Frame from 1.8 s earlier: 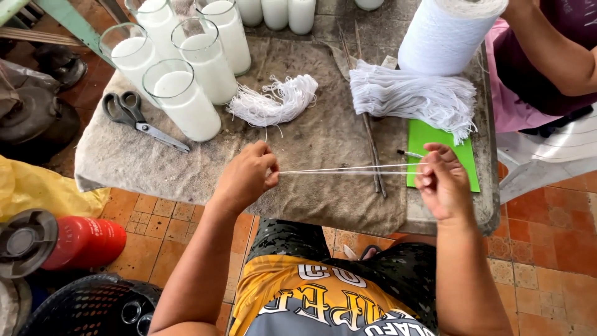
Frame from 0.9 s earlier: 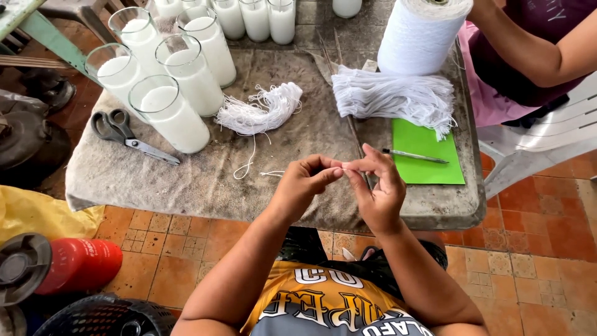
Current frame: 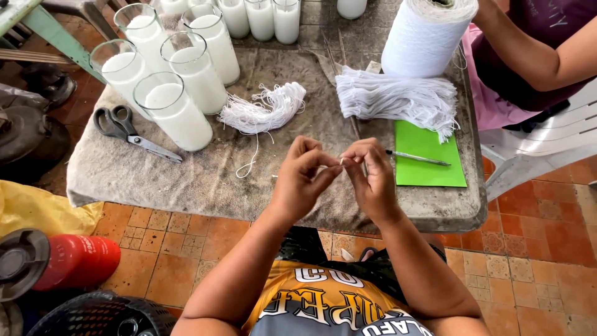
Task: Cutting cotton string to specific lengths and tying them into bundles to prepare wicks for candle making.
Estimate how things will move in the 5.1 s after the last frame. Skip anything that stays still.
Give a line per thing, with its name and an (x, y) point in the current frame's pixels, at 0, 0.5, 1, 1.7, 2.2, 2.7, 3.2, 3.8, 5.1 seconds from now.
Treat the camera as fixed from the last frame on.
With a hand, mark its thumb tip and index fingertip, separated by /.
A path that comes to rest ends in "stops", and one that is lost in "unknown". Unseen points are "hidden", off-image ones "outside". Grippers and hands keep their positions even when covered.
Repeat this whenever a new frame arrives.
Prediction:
white cotton wick string: (338, 164) (339, 163) (342, 164) (341, 161) (340, 163) (338, 162) (338, 171) (459, 160) (392, 198)
white cotton wick string: (249, 163) (249, 163) (249, 163) (249, 163) (249, 163) (249, 163) (249, 163) (249, 163) (345, 169)
left hand: (338, 167)/(336, 166) (339, 167)/(337, 164) (336, 165)/(334, 162) (339, 161)/(337, 159) (334, 163)/(333, 164) (335, 161)/(334, 163) (338, 160)/(340, 156) (254, 157)/(242, 151) (261, 159)/(259, 158)
right hand: (344, 157)/(342, 156) (350, 162)/(347, 166) (348, 167)/(349, 169) (342, 164)/(345, 164) (340, 165)/(344, 170) (349, 160)/(347, 168) (351, 181)/(350, 189) (491, 135)/(517, 116) (395, 151)/(390, 155)

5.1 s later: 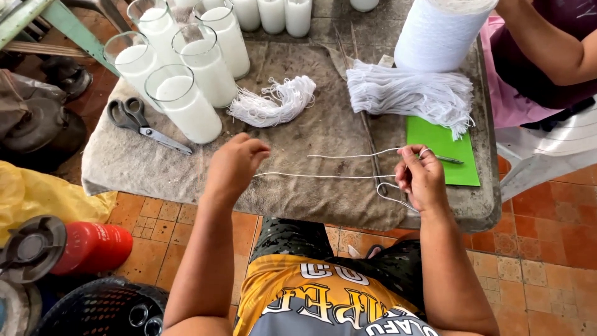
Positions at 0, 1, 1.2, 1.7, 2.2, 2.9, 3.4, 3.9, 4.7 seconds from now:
white cotton wick string: (401, 197) (399, 201) (400, 200) (364, 169) (384, 161) (323, 148) (305, 143) (326, 146) (333, 180)
white cotton wick string: (354, 166) (324, 171) (330, 166) (308, 175) (332, 178) (197, 217) (179, 237) (199, 227) (211, 259)
left hand: (270, 153)/(268, 153) (276, 174)/(274, 173) (281, 174)/(274, 173) (338, 153)/(351, 132) (340, 164)/(338, 161) (273, 160)/(268, 151) (260, 166)/(259, 155) (279, 166)/(278, 160) (308, 156)/(311, 151)
right hand: (406, 148)/(401, 152) (403, 151)/(399, 159) (415, 147)/(409, 149) (334, 161)/(333, 159) (351, 161)/(346, 157) (292, 159)/(292, 155) (267, 156)/(275, 148) (294, 147)/(301, 147) (329, 181)/(334, 193)

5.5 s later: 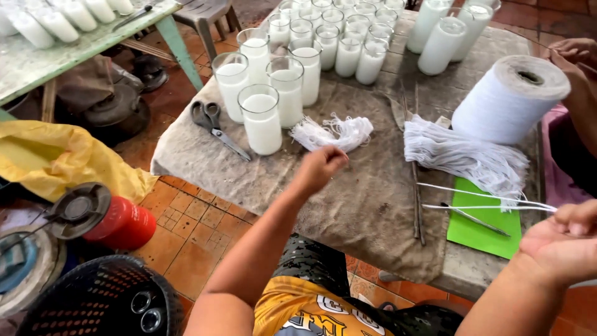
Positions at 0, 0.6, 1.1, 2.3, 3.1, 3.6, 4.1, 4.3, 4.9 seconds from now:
white cotton wick string: (532, 207) (395, 163) (400, 186) (421, 233) (422, 233) (420, 234) (420, 235) (420, 235) (480, 231)
white cotton wick string: hidden (334, 142) (369, 146) (370, 206) (362, 205) (363, 207) (363, 206) (363, 207) (393, 189)
left hand: (346, 161)/(347, 162) (345, 145)/(343, 141) (369, 166)/(373, 135) (303, 175)/(296, 175) (308, 185)/(305, 184) (310, 190)/(307, 189) (311, 188)/(308, 188) (310, 191)/(306, 190) (315, 184)/(311, 180)
right hand: outside/(592, 234) (366, 167)/(371, 144) (375, 152)/(375, 151) (421, 210)/(422, 210) (427, 212)/(429, 222) (414, 213)/(416, 222) (417, 213)/(420, 217) (417, 213)/(420, 218) (480, 197)/(483, 201)

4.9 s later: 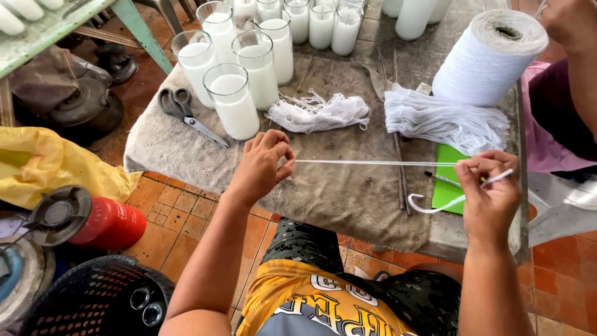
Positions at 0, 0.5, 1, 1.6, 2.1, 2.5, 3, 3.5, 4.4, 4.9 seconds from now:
white cotton wick string: (461, 198) (405, 188) (410, 179) (418, 188) (425, 191) (395, 196) (545, 220) (434, 190) (405, 220) (404, 220)
white cotton wick string: (373, 162) (348, 184) (374, 185) (379, 176) (379, 179) (377, 186) (513, 222) hidden hidden hidden
white cotton wick string: hidden hidden hidden hidden hidden hidden hidden (344, 149) (375, 171) (370, 173)
left hand: (294, 165)/(290, 161) (382, 187)/(384, 169) (375, 187)/(371, 181) (369, 178)/(374, 173) (380, 185)/(376, 180) (380, 182)/(380, 177) (364, 130)/(363, 128) (386, 200)/(385, 195) (336, 170)/(331, 179) (312, 178)/(311, 176)
right hand: (460, 163)/(463, 167) (371, 183)/(370, 180) (386, 179)/(380, 178) (381, 182)/(378, 181) (387, 182)/(387, 181) (396, 212)/(390, 217) outside (409, 197)/(410, 164) (431, 172)/(426, 169) (440, 173)/(434, 170)

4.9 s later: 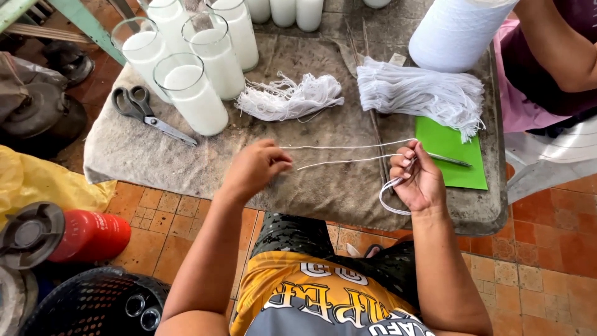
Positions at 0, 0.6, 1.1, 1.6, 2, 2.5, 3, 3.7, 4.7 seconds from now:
white cotton wick string: (386, 196) (382, 196) (400, 185) (372, 175) (389, 166) (387, 157) (398, 145) (385, 98) (401, 87)
white cotton wick string: (347, 153) (335, 152) (348, 145) (314, 160) (346, 166) (351, 151) (359, 140) (370, 106) hidden
left hand: (288, 165)/(287, 163) (280, 143)/(276, 143) (277, 142)/(273, 149) (358, 172)/(362, 153) (351, 169)/(348, 162) (346, 150)/(344, 146) (354, 143)/(351, 140) (361, 110)/(366, 109) (324, 4)/outside
right hand: (418, 144)/(412, 142) (400, 154)/(397, 150) (428, 146)/(427, 145) (345, 167)/(344, 171) (362, 163)/(359, 158) (356, 160)/(357, 158) (366, 146)/(365, 142) (337, 127)/(357, 48) (389, 73)/(388, 65)

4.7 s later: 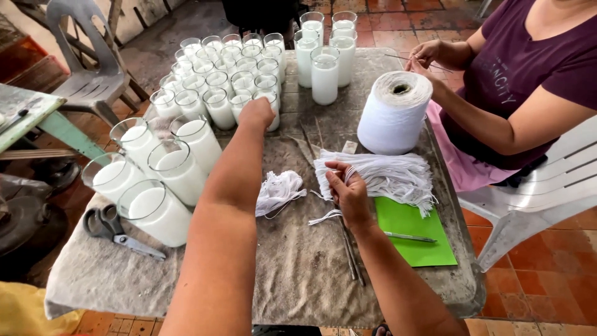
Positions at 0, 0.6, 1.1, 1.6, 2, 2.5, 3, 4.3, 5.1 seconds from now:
white cotton wick string: (343, 182) (343, 183) (343, 184) (359, 213) (359, 235) (318, 267) (368, 280) (375, 276) (333, 283)
white cotton wick string: hidden hidden hidden hidden hidden (284, 255) (305, 274) (293, 287) (270, 289)
left hand: (274, 115)/(266, 111) (266, 112)/(266, 113) (270, 111)/(265, 106) (281, 182)/(277, 180) (272, 228)/(266, 227) (285, 283)/(282, 277) (265, 270)/(262, 278) (234, 289)/(230, 287) (310, 289)/(308, 263)
right hand: (330, 172)/(329, 165) (325, 175)/(324, 167) (328, 174)/(326, 167) (393, 176)/(376, 165) (380, 204)/(357, 180) (296, 291)/(287, 271) (346, 277)/(345, 280) (355, 284)/(361, 286) (308, 280)/(308, 276)

